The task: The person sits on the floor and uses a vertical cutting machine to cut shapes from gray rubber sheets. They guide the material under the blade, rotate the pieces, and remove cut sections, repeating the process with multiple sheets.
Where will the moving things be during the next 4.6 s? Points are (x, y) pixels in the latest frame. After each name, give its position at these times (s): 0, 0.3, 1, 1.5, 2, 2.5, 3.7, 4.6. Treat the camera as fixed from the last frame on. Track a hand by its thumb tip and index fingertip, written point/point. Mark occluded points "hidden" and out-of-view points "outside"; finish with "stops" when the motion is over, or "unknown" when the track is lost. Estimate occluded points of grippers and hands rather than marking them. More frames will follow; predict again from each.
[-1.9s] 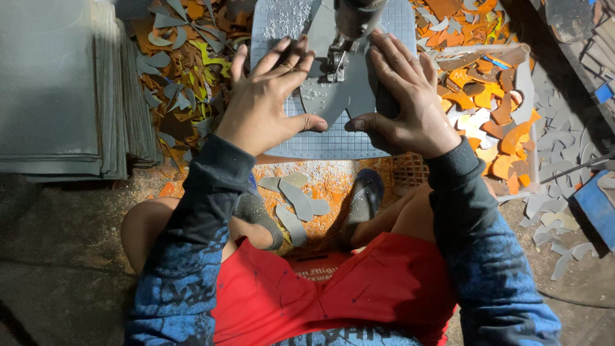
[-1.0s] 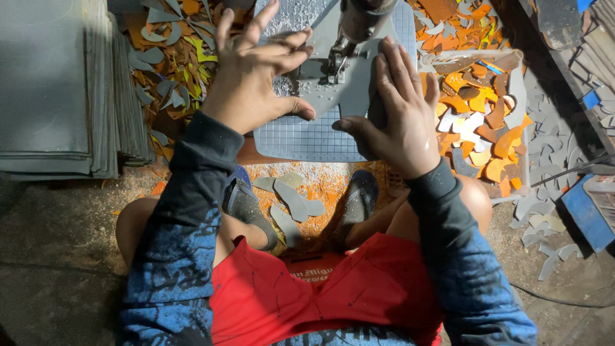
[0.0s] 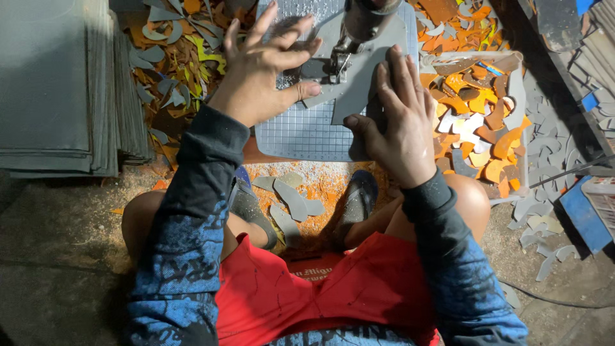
large gray rubber piece: (357, 75) (357, 75) (357, 71) (358, 70) (358, 71) (358, 70) (369, 112) (343, 147)
curved gray rubber cutout: hidden hidden hidden hidden hidden hidden (271, 92) (300, 213)
left hand: (319, 95)/(311, 64) (316, 92)/(313, 58) (317, 83)/(317, 49) (316, 81)/(316, 46) (315, 75)/(318, 37) (315, 69)/(318, 33) (260, 123)/(249, 84) (278, 215)/(290, 199)
right hand: (349, 122)/(381, 65) (348, 120)/(379, 65) (347, 115)/(381, 58) (349, 113)/(380, 54) (350, 110)/(379, 49) (350, 108)/(378, 44) (348, 155)/(382, 124) (375, 149)/(392, 125)

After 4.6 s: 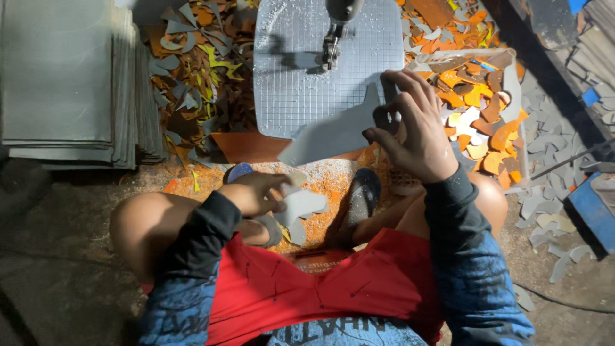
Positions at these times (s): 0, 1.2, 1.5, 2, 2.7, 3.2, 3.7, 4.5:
large gray rubber piece: (338, 133) (311, 77) (309, 75) (309, 68) (310, 60) (310, 57) (311, 53) (311, 49)
curved gray rubber cutout: (302, 203) (281, 167) stops
left hand: (281, 205)/(293, 189) (310, 120)/(300, 67) (307, 114)/(299, 65) (301, 108)/(305, 58) (299, 98)/(307, 50) (300, 96)/(309, 44) (301, 91)/(310, 38) (304, 86)/(305, 39)
right hand: (368, 134)/(384, 111) (346, 113)/(358, 95) (342, 111)/(357, 93) (333, 111)/(352, 98) (327, 111)/(346, 97) (325, 107)/(347, 95) (327, 102)/(346, 94) (327, 97)/(353, 87)

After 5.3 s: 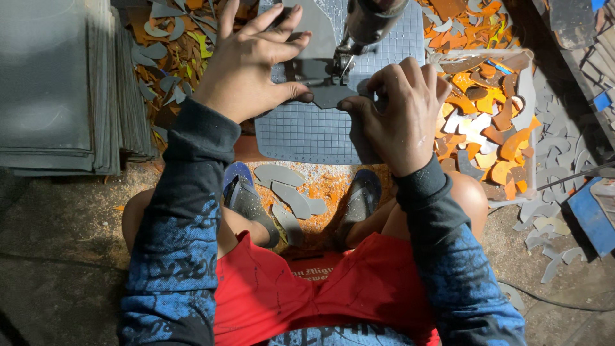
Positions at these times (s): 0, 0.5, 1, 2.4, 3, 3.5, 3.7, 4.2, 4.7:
large gray rubber piece: (316, 50) (315, 47) (314, 45) (311, 46) (306, 44) (301, 47) (301, 46) (297, 47) (292, 56)
left hand: (307, 96)/(306, 43) (308, 93)/(302, 47) (310, 95)/(300, 49) (319, 91)/(296, 41) (321, 86)/(290, 48) (319, 90)/(288, 44) (320, 89)/(286, 43) (318, 86)/(283, 47) (306, 87)/(280, 55)
right hand: (339, 101)/(373, 91) (343, 97)/(376, 83) (348, 94)/(380, 80) (343, 115)/(362, 75) (349, 104)/(363, 63) (358, 93)/(360, 60) (358, 89)/(361, 58) (359, 85)/(358, 61) (359, 79)/(358, 72)

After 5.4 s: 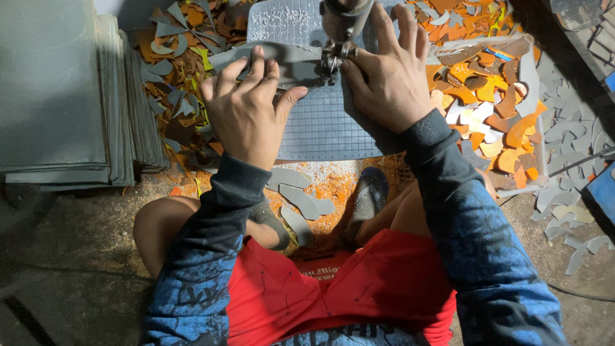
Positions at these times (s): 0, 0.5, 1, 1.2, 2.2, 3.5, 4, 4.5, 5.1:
large gray rubber piece: (283, 63) (279, 60) (287, 111) (306, 119) (330, 130) (336, 109) stops
left hand: (306, 90)/(273, 69) (295, 81)/(272, 60) (293, 144)/(284, 121) (307, 163)/(300, 138) (322, 156)/(308, 120) (321, 130)/(311, 99) (321, 126)/(312, 96) (322, 127)/(312, 94) (331, 129)/(313, 90)
right hand: (350, 67)/(348, 60) (361, 59)/(363, 43) (393, 56)/(405, 51) (383, 98)/(391, 87) (417, 161)/(415, 152) (364, 144)/(370, 100) (365, 141)/(371, 99) (368, 138)/(372, 97) (364, 134)/(372, 97)

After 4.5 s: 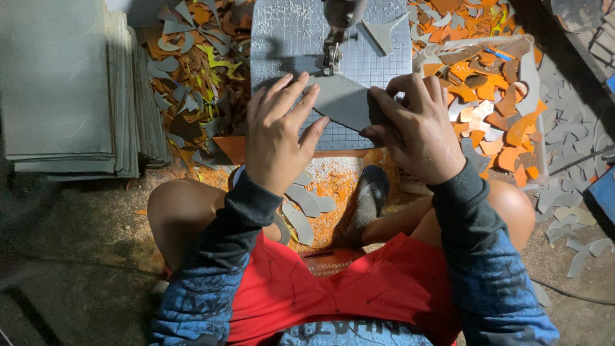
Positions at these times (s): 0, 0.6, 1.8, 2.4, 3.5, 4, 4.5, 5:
large gray rubber piece: (338, 101) (341, 101) (341, 95) (341, 92) (342, 86) (343, 81) (340, 76) (342, 72)
left hand: (323, 120)/(314, 87) (332, 123)/(315, 83) (345, 108)/(311, 64) (348, 111)/(312, 62) (340, 104)/(316, 44) (338, 99)/(322, 44) (335, 97)/(327, 33) (331, 91)/(330, 33)
right hand: (368, 131)/(372, 90) (365, 128)/(373, 91) (357, 125)/(374, 87) (354, 125)/(372, 86) (348, 121)/(369, 86) (340, 117)/(368, 86) (336, 114)/(365, 87) (328, 109)/(360, 90)

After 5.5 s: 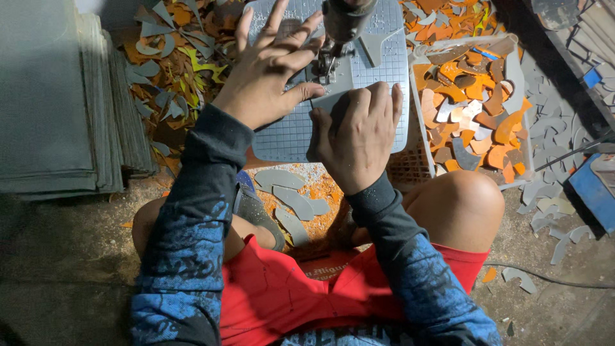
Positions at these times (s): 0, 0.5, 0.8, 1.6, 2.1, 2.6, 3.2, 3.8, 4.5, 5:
large gray rubber piece: (336, 75) (336, 73) (336, 71) (332, 85) (328, 90) (328, 86) (327, 78) (330, 71) (334, 67) (336, 65)
left hand: (323, 92)/(318, 48) (325, 94)/(318, 53) (321, 88)/(319, 54) (346, 132)/(309, 72) (334, 130)/(306, 70) (328, 128)/(303, 75) (309, 124)/(298, 83) (297, 112)/(285, 75) (285, 92)/(266, 44) (284, 78)/(263, 20)
right hand: (316, 111)/(350, 101) (319, 106)/(351, 96) (313, 99)/(346, 95) (358, 157)/(356, 117) (355, 107)/(352, 68) (352, 108)/(353, 66) (352, 112)/(353, 75) (353, 116)/(351, 78) (351, 120)/(350, 84) (350, 121)/(348, 86)

